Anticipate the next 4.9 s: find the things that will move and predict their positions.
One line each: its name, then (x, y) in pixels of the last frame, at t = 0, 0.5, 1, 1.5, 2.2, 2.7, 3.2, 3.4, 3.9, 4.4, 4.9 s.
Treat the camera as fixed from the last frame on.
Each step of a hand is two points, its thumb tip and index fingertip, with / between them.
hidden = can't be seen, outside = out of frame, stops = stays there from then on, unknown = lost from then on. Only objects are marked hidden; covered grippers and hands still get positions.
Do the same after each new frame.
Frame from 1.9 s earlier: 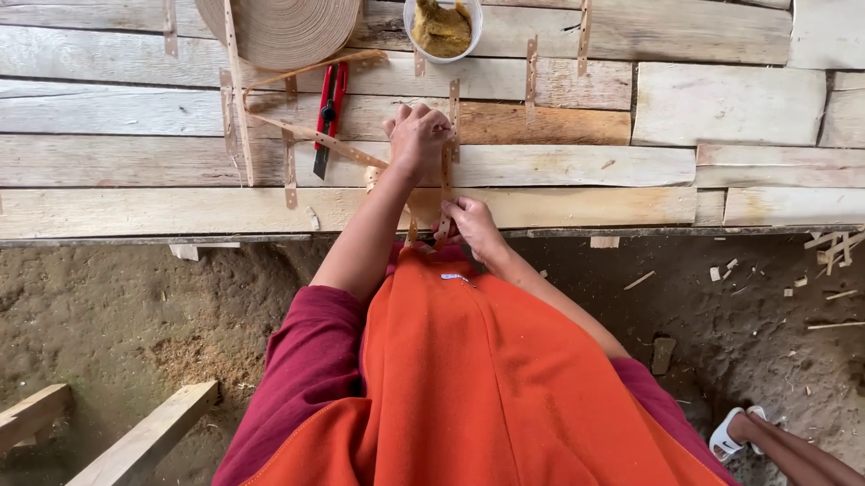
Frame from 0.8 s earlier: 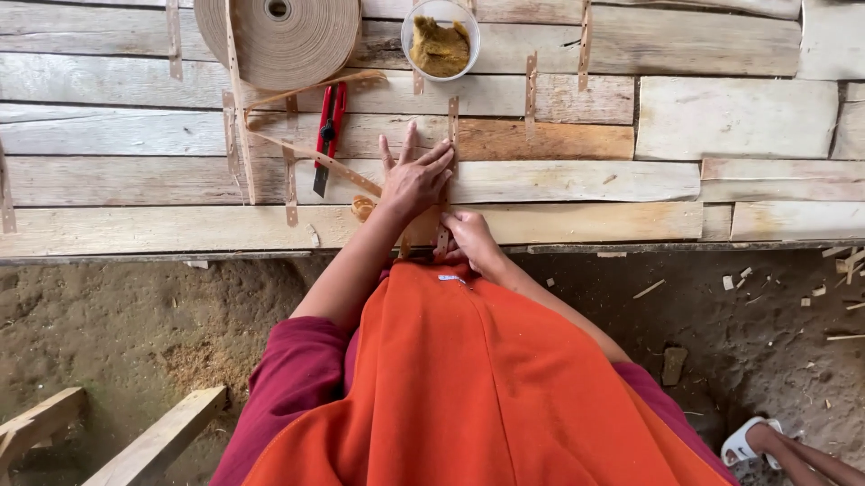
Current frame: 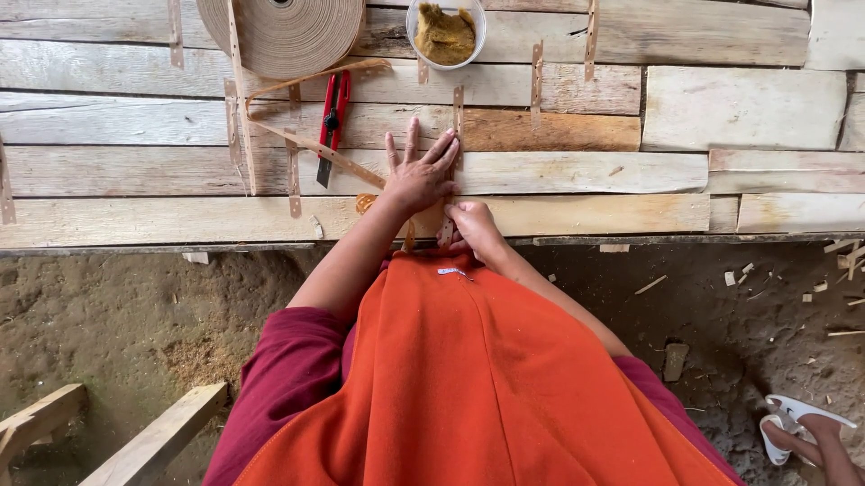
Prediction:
perforated brown paper tape strip: (449, 200) (449, 203) (449, 207) (450, 211) (449, 208) (428, 222) (448, 203) (450, 210) (437, 226) (463, 225) (505, 154)
left hand: (457, 188)/(459, 143) (457, 197)/(457, 142) (456, 197)/(456, 142) (457, 211)/(458, 144) (454, 211)/(456, 143) (446, 214)/(454, 142) (451, 224)/(448, 133) (448, 217)/(450, 133) (449, 180)/(455, 127) (510, 135)/(517, 100) (488, 116)/(500, 94)
right hand: (439, 207)/(439, 222) (440, 206)/(439, 218) (438, 215)/(440, 221) (438, 216)/(441, 222) (443, 215)/(442, 228) (444, 183)/(447, 191) (450, 146)/(483, 112) (450, 165)/(483, 119) (458, 210)/(471, 184) (472, 204)/(473, 196) (507, 112)/(512, 109)

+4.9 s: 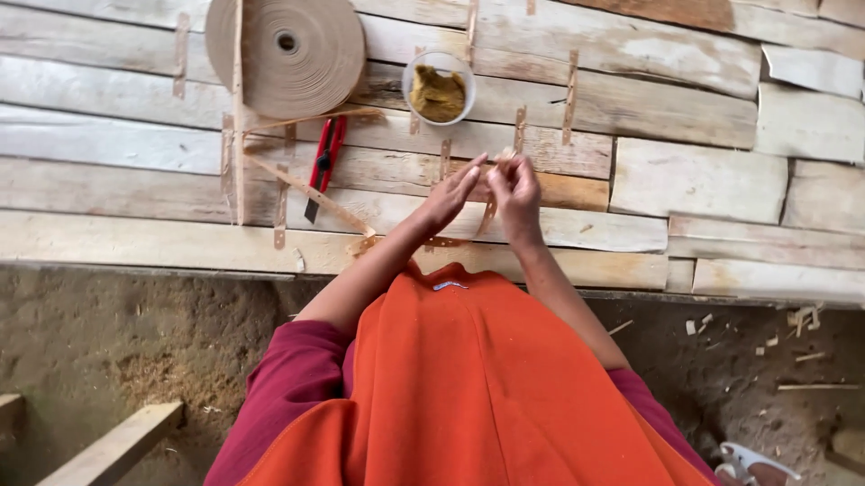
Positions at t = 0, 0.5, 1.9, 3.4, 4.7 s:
clear plastic cup with yellow sponge: (438, 89) (440, 94) (614, 132) stops
perforated brown paper tape strip: (488, 209) (455, 155) (619, 149) (550, 142) (619, 174)
left hand: (475, 172)/(487, 152) (434, 191)/(439, 179) (567, 175)/(560, 167) (602, 92)/(601, 115) (619, 136)/(617, 133)
right hand: (493, 172)/(497, 170) (461, 105)/(477, 111) (693, 118)/(695, 116) (546, 181)/(546, 150) (632, 201)/(639, 191)

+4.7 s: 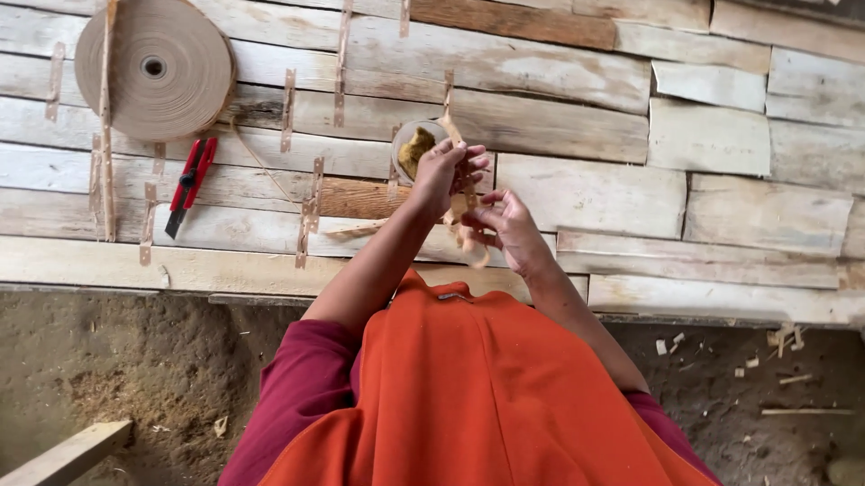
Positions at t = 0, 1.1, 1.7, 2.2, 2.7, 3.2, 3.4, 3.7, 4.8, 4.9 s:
perforated brown paper tape strip: (466, 182) (531, 207) (516, 201) (513, 198) (505, 186) (496, 188) (495, 191) (495, 191) (494, 200) (493, 201)
left hand: (465, 144)/(469, 141) (482, 192)/(495, 165) (492, 194)/(501, 166) (508, 154)/(508, 142) (504, 127)/(504, 125) (494, 142)/(492, 138) (495, 144)/(491, 139) (496, 143)/(491, 138) (493, 160)/(505, 140) (495, 161)/(503, 140)
right hand: (473, 209)/(485, 199) (554, 172)/(544, 184) (520, 161)/(515, 173) (512, 159)/(508, 170) (507, 194)/(507, 191) (499, 216)/(514, 189) stops

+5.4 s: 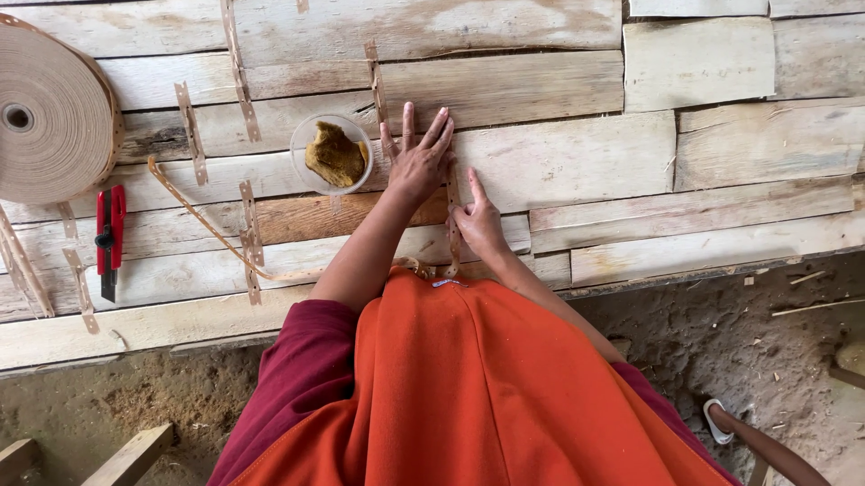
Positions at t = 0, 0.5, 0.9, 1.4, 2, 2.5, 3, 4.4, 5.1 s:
perforated brown paper tape strip: (453, 196) (455, 195) (454, 197) (454, 205) (456, 223) (457, 223) (455, 229) (428, 253) (460, 202)
left hand: (452, 158)/(452, 120) (455, 158)/(452, 118) (458, 165)/(451, 118) (460, 174)/(456, 111) (456, 192)/(459, 164) (459, 204)/(458, 165) (462, 210)/(457, 165) (452, 224)/(455, 164) (465, 238)/(454, 166)
right hand: (457, 208)/(471, 171) (453, 217)/(464, 212) (450, 221)/(462, 216) (451, 217)/(467, 217) (459, 215)/(470, 214) (461, 230)/(473, 225) (456, 238)/(468, 231) (442, 235)/(441, 233) (447, 145)/(486, 95)

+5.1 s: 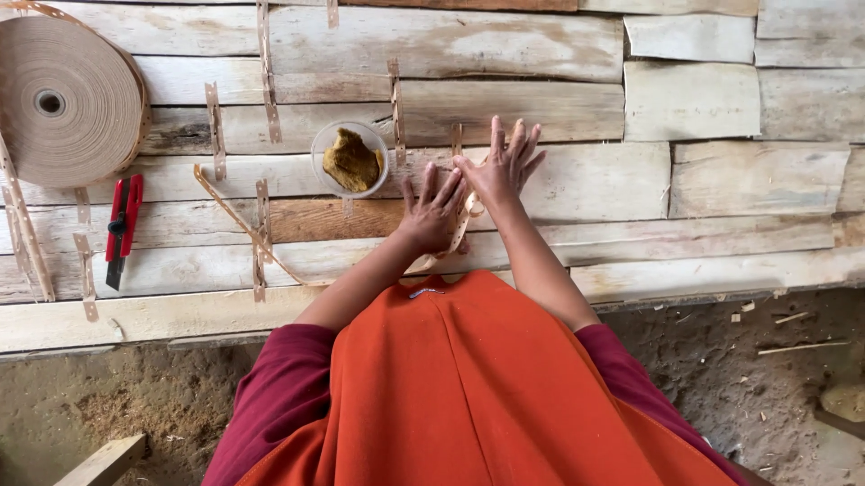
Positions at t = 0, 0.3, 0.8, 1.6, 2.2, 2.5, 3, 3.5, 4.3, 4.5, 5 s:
perforated brown paper tape strip: (466, 216) (467, 209) (466, 201) (459, 221) (463, 231) (468, 245) (489, 251) (532, 245) (391, 182) (370, 164) (373, 150)
left hand: (469, 250)/(463, 182) (469, 250)/(464, 183) (469, 251)/(463, 181) (464, 209)/(456, 172) (473, 226)/(465, 172) (463, 254)/(468, 176) (472, 207)/(473, 170) (496, 214)/(513, 184) (364, 239)/(365, 246) (322, 224)/(330, 236) (339, 185)/(337, 193)
right hand: (458, 162)/(497, 118) (454, 149)/(499, 102) (457, 124)/(497, 105) (454, 176)/(491, 138) (463, 216)/(492, 175) (466, 238)/(494, 198) (491, 245)/(518, 201) (561, 252)/(580, 226) (445, 157)/(444, 123) (437, 140)/(420, 101) (469, 134)/(469, 78)

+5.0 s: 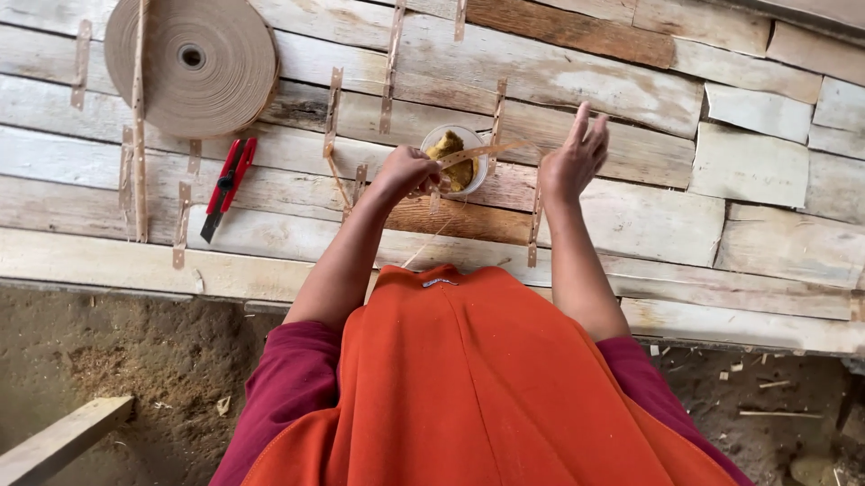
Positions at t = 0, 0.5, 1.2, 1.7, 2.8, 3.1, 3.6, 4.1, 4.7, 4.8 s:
perforated brown paper tape strip: (480, 151) (460, 174) (465, 139) (495, 162) (462, 157) (448, 157) (491, 144) (442, 159) (448, 152) (452, 154)
left hand: (442, 178)/(438, 185) (448, 164)/(445, 177) (374, 159)/(383, 132) (467, 176)/(469, 179) (438, 168)/(439, 145) (428, 172)/(434, 161) (426, 173)/(434, 175) (431, 169)/(431, 155) (441, 162)/(451, 150) (438, 153)/(448, 144)
right hand: (568, 153)/(588, 102) (523, 127)/(527, 112) (551, 137)/(542, 131) (518, 158)/(518, 145) (433, 199)/(440, 153) (435, 205)/(437, 152) (615, 112)/(611, 103) (417, 198)/(430, 156) (426, 198)/(450, 153) (453, 178)/(460, 146)

